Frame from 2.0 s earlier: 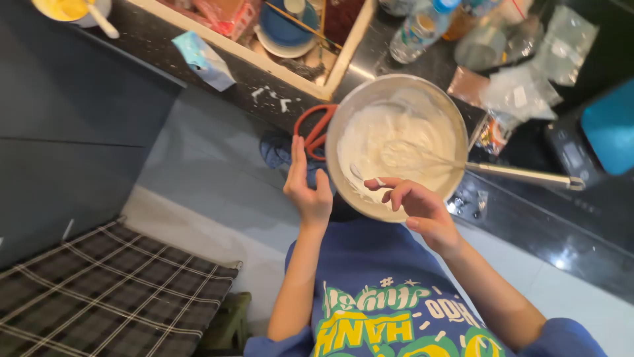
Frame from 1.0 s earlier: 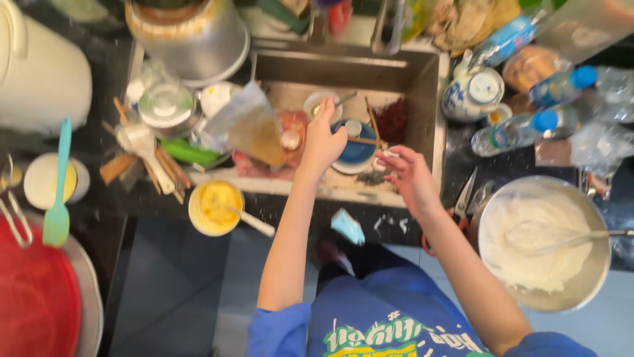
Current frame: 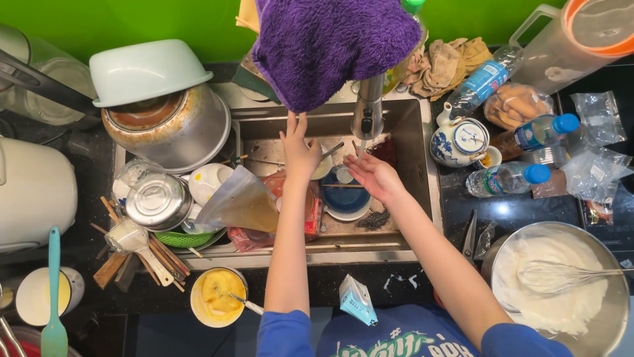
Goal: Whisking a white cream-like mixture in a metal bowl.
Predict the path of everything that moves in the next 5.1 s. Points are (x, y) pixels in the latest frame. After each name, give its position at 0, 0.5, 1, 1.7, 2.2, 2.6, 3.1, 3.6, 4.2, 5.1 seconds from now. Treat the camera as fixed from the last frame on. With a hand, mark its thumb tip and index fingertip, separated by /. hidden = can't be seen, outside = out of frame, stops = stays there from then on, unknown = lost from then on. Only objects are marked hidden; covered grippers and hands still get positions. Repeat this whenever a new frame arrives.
metal mixing bowl with white cream: (558, 290) (558, 290) (558, 290) (558, 290) (558, 290) (558, 290) (558, 290) (558, 290) (558, 290) (554, 259)
metal balloon whisk: (600, 274) (600, 274) (600, 274) (600, 274) (600, 274) (600, 274) (600, 274) (600, 274) (600, 274) outside
left hand: (312, 141)/(304, 110) (328, 174)/(313, 139) (329, 166)/(304, 135) (322, 156)/(307, 122) (324, 168)/(318, 149) (326, 165)/(324, 139) (319, 177)/(318, 152) (343, 249)/(328, 209) (492, 333)/(481, 286) (524, 300)/(492, 263)
right hand: (361, 160)/(355, 151) (364, 160)/(363, 156) (359, 162)/(357, 159) (360, 177)/(366, 178) (344, 145)/(348, 131) outside outside (365, 211)/(373, 180) outside/(462, 335) outside

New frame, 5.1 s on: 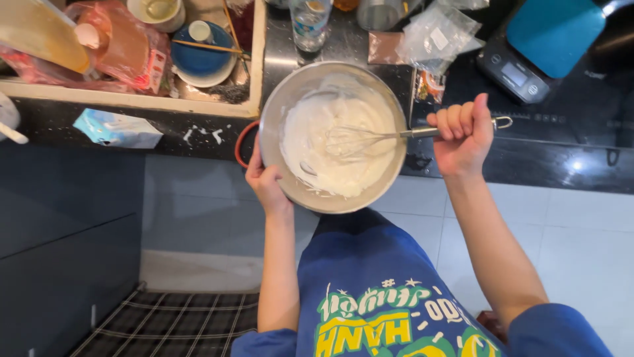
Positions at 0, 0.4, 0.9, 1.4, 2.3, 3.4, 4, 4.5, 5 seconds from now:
metal mixing bowl with white cream: (333, 137) (344, 139) (364, 144) (387, 142) (392, 145) (352, 150) (350, 155) stops
metal balloon whisk: (406, 134) (413, 140) (421, 135) (416, 177) (425, 160) (439, 170) (445, 166) stops
left hand: (280, 171)/(264, 131) (294, 162)/(281, 122) (297, 169)/(292, 130) (311, 181)/(308, 140) (310, 169)/(314, 126) (288, 174)/(274, 135) stops
right hand: (484, 110)/(467, 138) (471, 133)/(464, 126) (442, 148)/(446, 146) (407, 204)/(397, 194) (426, 183)/(413, 160) (480, 175)/(472, 202) (495, 173)/(484, 202) (490, 168)/(479, 197) (490, 169)/(480, 197)

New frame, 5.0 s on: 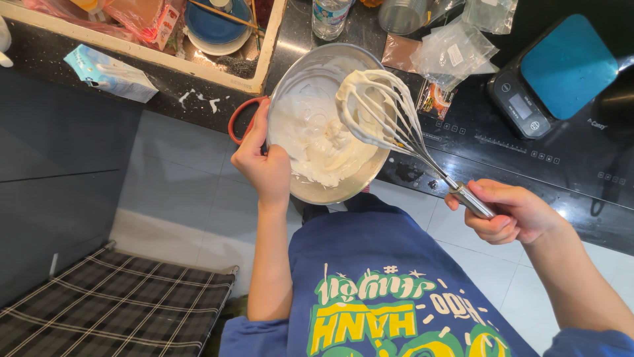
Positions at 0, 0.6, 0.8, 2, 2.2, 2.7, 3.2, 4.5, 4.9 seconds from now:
metal mixing bowl with white cream: (332, 124) (332, 125) (331, 125) (337, 140) (339, 140) (337, 143) (332, 143) stops
metal balloon whisk: (432, 165) (433, 164) (432, 164) (395, 155) (365, 188) (380, 186) (371, 164) (375, 149) (358, 179)
left hand: (271, 141)/(264, 99) (270, 144)/(264, 99) (269, 144)/(263, 98) (278, 160)/(286, 118) (281, 158)/(287, 114) (273, 165)/(278, 120) (277, 168)/(281, 125) (265, 169)/(266, 124) (269, 169)/(269, 126)
right hand: (475, 182)/(459, 209) (476, 181)/(459, 207) (475, 180)/(457, 207) (418, 176)/(414, 171) (376, 206)/(369, 190) (404, 206)/(401, 204) (399, 176)/(391, 176) (403, 171)/(402, 166) (388, 187)/(379, 180)

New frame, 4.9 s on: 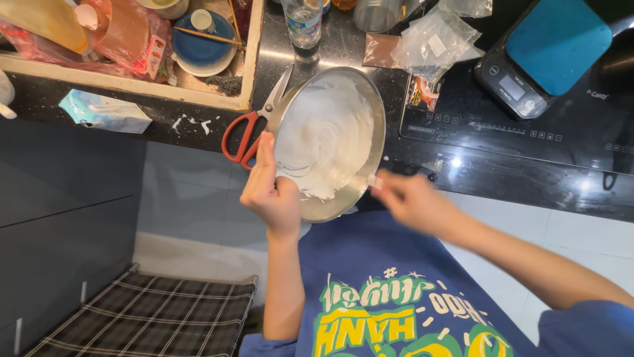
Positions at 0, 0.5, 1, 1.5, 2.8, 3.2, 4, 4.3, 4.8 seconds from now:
metal mixing bowl with white cream: (326, 144) (328, 151) (330, 154) (331, 151) (341, 152) (333, 146) (350, 140) (355, 144) (356, 143)
metal balloon whisk: (363, 178) (377, 189) (393, 140) (370, 200) (382, 160) (377, 163) (375, 179) (395, 149) (374, 182)
left hand: (272, 177)/(267, 135) (270, 179)/(267, 136) (275, 185)/(271, 142) (276, 186)/(268, 142) (285, 182)/(280, 137) (278, 182)/(270, 137) (291, 167)/(292, 123) (295, 168)/(296, 122) (292, 169)/(291, 122)
right hand: (393, 182)/(383, 176) (402, 205)/(396, 189) (422, 152)/(418, 150) (406, 204)/(398, 210) (405, 182)/(401, 173) (397, 187)/(396, 173) (393, 199)/(387, 199) (423, 169)/(423, 159) (400, 199)/(395, 189)

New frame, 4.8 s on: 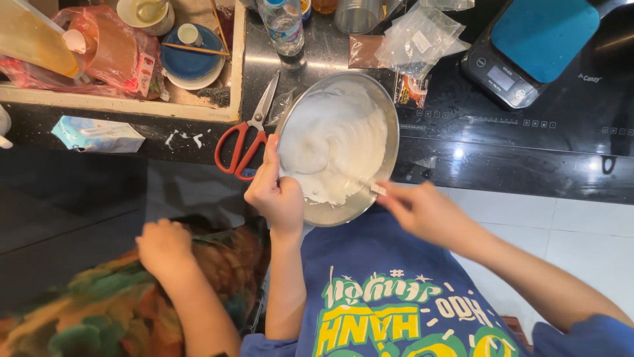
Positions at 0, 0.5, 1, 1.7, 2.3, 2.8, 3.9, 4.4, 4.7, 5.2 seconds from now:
metal mixing bowl with white cream: (337, 149) (336, 146) (336, 153) (371, 149) (391, 160) (392, 160) (396, 151) (387, 156) (393, 157) (405, 158)
metal balloon whisk: (363, 183) (371, 194) (388, 194) (406, 207) (379, 219) (425, 203) (418, 184) (403, 220) (381, 216) (420, 189)
left hand: (277, 180)/(270, 135) (277, 173)/(269, 130) (278, 164)/(270, 132) (310, 142)/(310, 107) (328, 161)/(351, 118) (326, 147)/(349, 109) (328, 148)/(356, 104) (321, 147)/(342, 105) (329, 147)/(351, 107) (339, 149)/(365, 105)
right hand: (390, 199)/(385, 189) (400, 211)/(394, 198) (415, 212)/(410, 196) (433, 241)/(432, 223) (389, 244)/(388, 227) (438, 238)/(430, 230) (427, 213)/(422, 199) (425, 239)/(421, 221) (412, 244)/(407, 235) (429, 220)/(427, 206)

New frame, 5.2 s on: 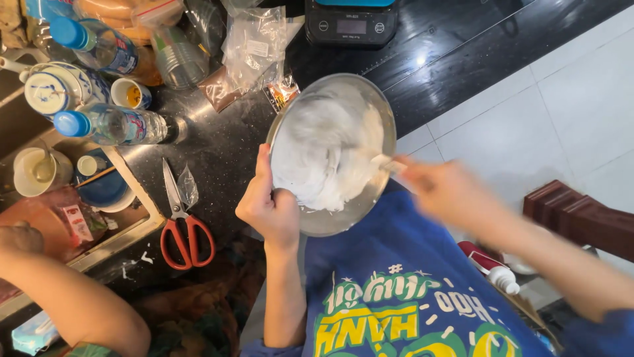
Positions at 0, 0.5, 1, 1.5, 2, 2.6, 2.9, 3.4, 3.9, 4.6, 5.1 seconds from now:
metal mixing bowl with white cream: (331, 155) (337, 161) (335, 151) (336, 157) (340, 154) (334, 149) (332, 144) (325, 142) stops
metal balloon whisk: (374, 160) (395, 185) (383, 145) (362, 201) (396, 178) (399, 169) (384, 192) (436, 178) stops
left hand: (272, 191)/(259, 145) (273, 187)/(263, 148) (275, 185)/(264, 140) (275, 189)/(264, 143) (277, 185)/(268, 140) (283, 183)/(273, 144) (278, 181)/(267, 142) (268, 180)/(250, 137) (269, 179)/(252, 136) stops
right hand: (400, 182)/(392, 168) (421, 196)/(410, 182) (418, 164)/(413, 152) (397, 223)/(387, 207) (438, 197)/(424, 173) (428, 176)/(421, 179) (425, 200)/(413, 219) (493, 194)/(479, 220) (492, 190)/(477, 219) (493, 193)/(479, 221) (490, 190)/(474, 217)

